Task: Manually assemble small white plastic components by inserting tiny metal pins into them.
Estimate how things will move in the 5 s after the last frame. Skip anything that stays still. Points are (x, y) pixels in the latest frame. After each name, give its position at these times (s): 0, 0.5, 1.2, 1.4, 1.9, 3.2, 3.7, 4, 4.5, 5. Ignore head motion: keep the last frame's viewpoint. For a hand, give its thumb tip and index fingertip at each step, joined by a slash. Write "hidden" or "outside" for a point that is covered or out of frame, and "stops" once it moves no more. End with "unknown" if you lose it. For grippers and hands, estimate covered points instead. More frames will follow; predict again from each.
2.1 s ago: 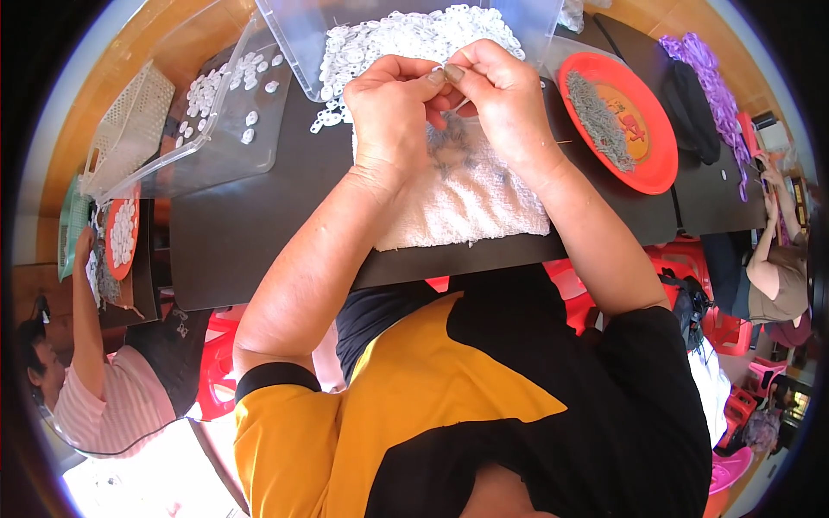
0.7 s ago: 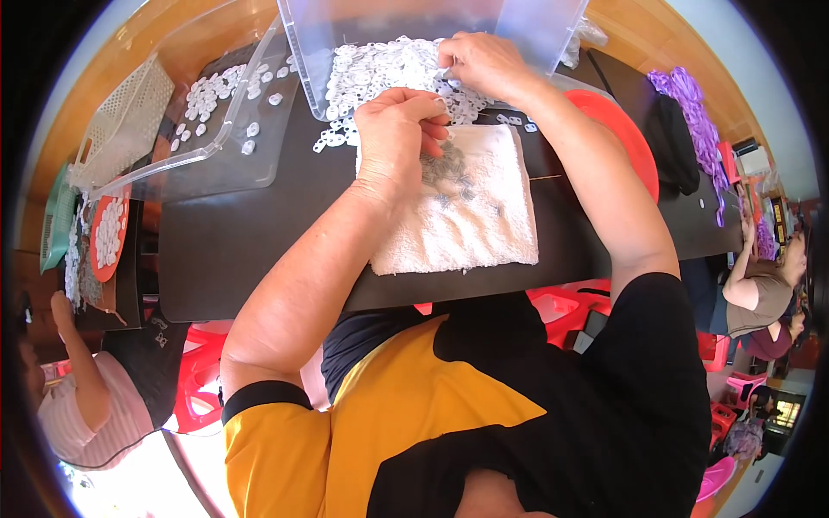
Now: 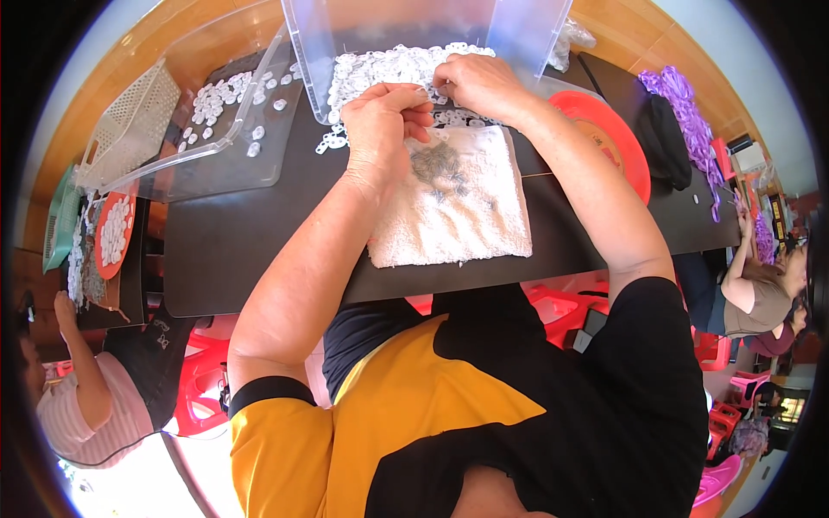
small white plastic plate with holes: hidden hidden hidden hidden (459, 108) (478, 118) (471, 122) (475, 128) stops
small white oval plastic cap: hidden hidden hidden (455, 65) (478, 100) (482, 111) (476, 116) (477, 124) stops
left hand: (418, 92)/(419, 91) (416, 94)/(421, 92) (419, 95)/(417, 94) (423, 93)/(422, 92) (458, 110)/(455, 110) (486, 129)/(478, 104) (482, 135)/(478, 113) (481, 139)/(478, 113) (487, 139)/(479, 112) (499, 148)/(481, 122)
right hand: (447, 90)/(444, 86) (457, 90)/(451, 82) (451, 88)/(447, 82) (459, 67)/(450, 57) (490, 101)/(480, 91) (500, 103)/(489, 81) (492, 119)/(482, 118) (489, 120)/(485, 131) (490, 115)/(480, 125) (484, 119)/(481, 141)

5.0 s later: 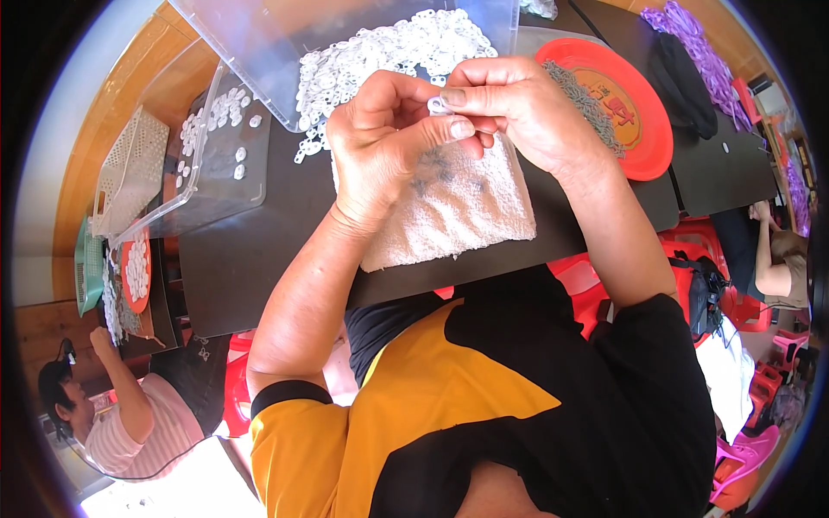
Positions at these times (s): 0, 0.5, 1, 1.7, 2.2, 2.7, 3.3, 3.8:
left hand: (469, 123)/(444, 97) (448, 112)/(425, 103) (109, 117)/(100, 106) (406, 188)/(398, 185) (401, 132)/(405, 152) (394, 94)/(384, 99) (428, 92)/(426, 99) (425, 99)/(424, 100)
right hand: (447, 94)/(452, 118) (441, 94)/(442, 119) (474, 36)/(473, 59) (436, 89)/(451, 110) (421, 144)/(400, 139) (456, 66)/(449, 77) (440, 80)/(442, 82) (432, 89)/(434, 87)

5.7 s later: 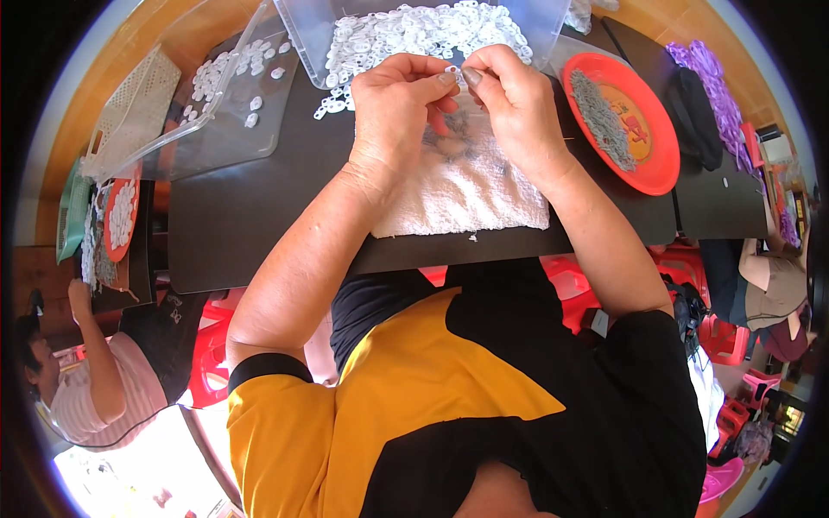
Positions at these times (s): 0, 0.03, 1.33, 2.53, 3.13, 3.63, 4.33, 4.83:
small white oval plastic cap: hidden hidden hidden (490, 100) (483, 108) (498, 107) (480, 78) (471, 61)
left hand: (449, 75)/(447, 72) (449, 74)/(446, 72) (449, 88)/(451, 90) (432, 69)/(434, 73) (437, 66)/(438, 71) (434, 68)/(436, 72) (439, 66)/(439, 69) (441, 70)/(440, 73)
right hand: (473, 78)/(471, 71) (475, 77)/(472, 69) (462, 88)/(459, 91) (505, 101)/(486, 90) (495, 101)/(490, 97) (514, 99)/(515, 97) (482, 89)/(477, 78) (479, 61)/(471, 52)

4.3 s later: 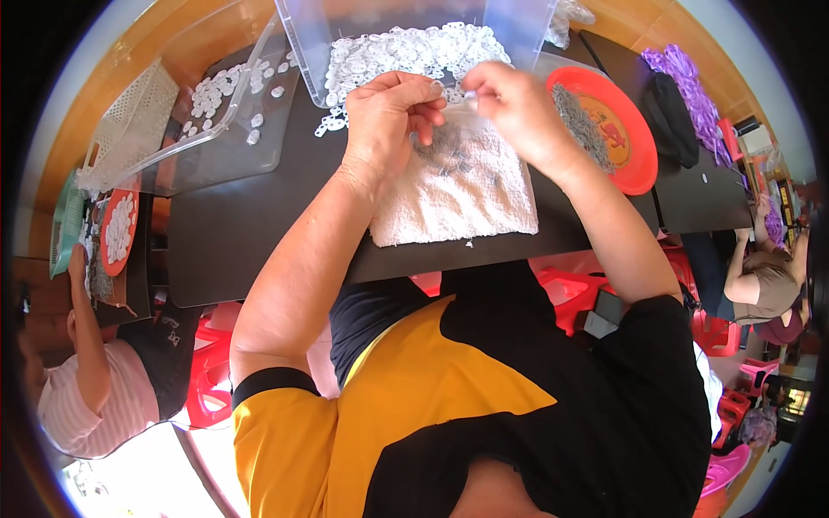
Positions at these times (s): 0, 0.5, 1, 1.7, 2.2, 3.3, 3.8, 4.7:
small white plastic plate with holes: hidden (439, 85) (440, 86) (458, 91) (465, 108) (469, 112) (464, 116) (466, 108)
small white oval plastic cap: (470, 96) (462, 80) (461, 82) (461, 85) (466, 100) (468, 104) (466, 111) (468, 102)
left hand: (434, 85)/(433, 89) (435, 90)/(434, 92) (436, 90)/(433, 93) (456, 95)/(448, 85) (474, 124)/(462, 97) (476, 122)/(461, 98) (481, 129)/(463, 104) (474, 124)/(464, 99)
right hand: (472, 106)/(467, 96) (469, 80)/(462, 72) (468, 82)/(463, 72) (474, 83)/(463, 68) (476, 94)/(473, 106) (475, 95)/(472, 114) (471, 103)/(477, 125) (474, 93)/(477, 113)

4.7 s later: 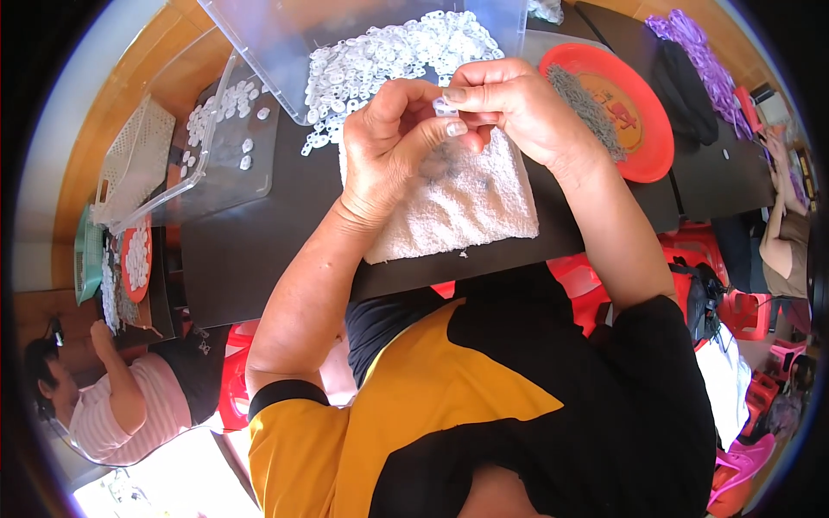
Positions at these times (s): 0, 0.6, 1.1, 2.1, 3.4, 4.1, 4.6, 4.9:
small white plastic plate with holes: (444, 110) (429, 109) (430, 86) (418, 89) (428, 97) (432, 96) (422, 93) (422, 93)
small white oval plastic cap: (443, 104) (430, 105) (436, 81) (453, 92) (455, 131) stops
left hand: (456, 126)/(441, 100) (442, 121)/(424, 97) (429, 96)/(416, 88) (415, 92)/(417, 103) (425, 101)/(426, 110) (431, 101)/(430, 110) (422, 97)/(422, 107) (407, 92)/(411, 100)
right hand: (448, 93)/(457, 114) (434, 93)/(434, 113) (446, 84)/(442, 99) (458, 83)/(452, 86) (448, 98)/(444, 92) (443, 97)/(440, 100) (441, 82)/(436, 91) (473, 110)/(468, 112)

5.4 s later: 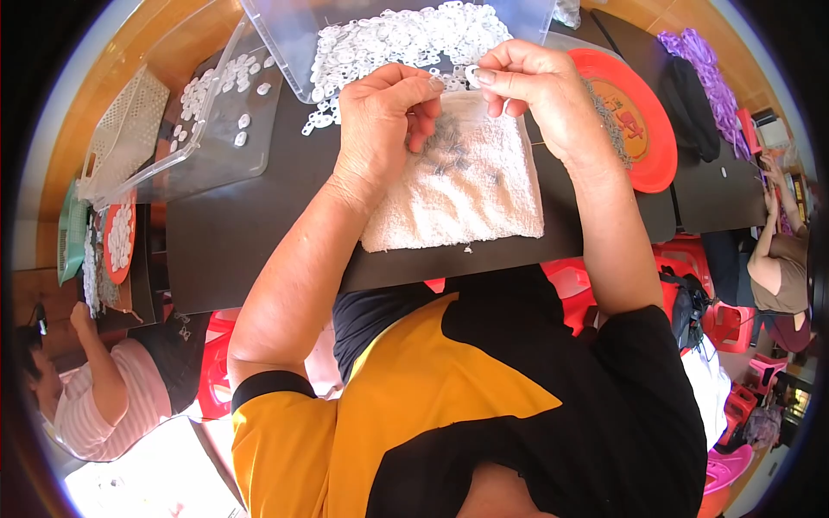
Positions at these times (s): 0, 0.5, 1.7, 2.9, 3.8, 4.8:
small white plastic plate with holes: (438, 78) (446, 80) (446, 84) (457, 106) (452, 97) (447, 94)
small white oval plastic cap: (475, 75) (472, 77) (453, 78) (459, 101) (453, 92) (449, 90)
left hand: (435, 82)/(436, 91) (445, 85)/(443, 91) (452, 87)/(443, 92) (479, 121)/(459, 95) (476, 112)/(456, 82) (457, 99)/(441, 83)
right hand: (485, 75)/(479, 79) (479, 73)/(475, 81) (461, 76)/(461, 87) (470, 91)/(470, 115) (464, 81)/(462, 106) (463, 78)/(460, 99)

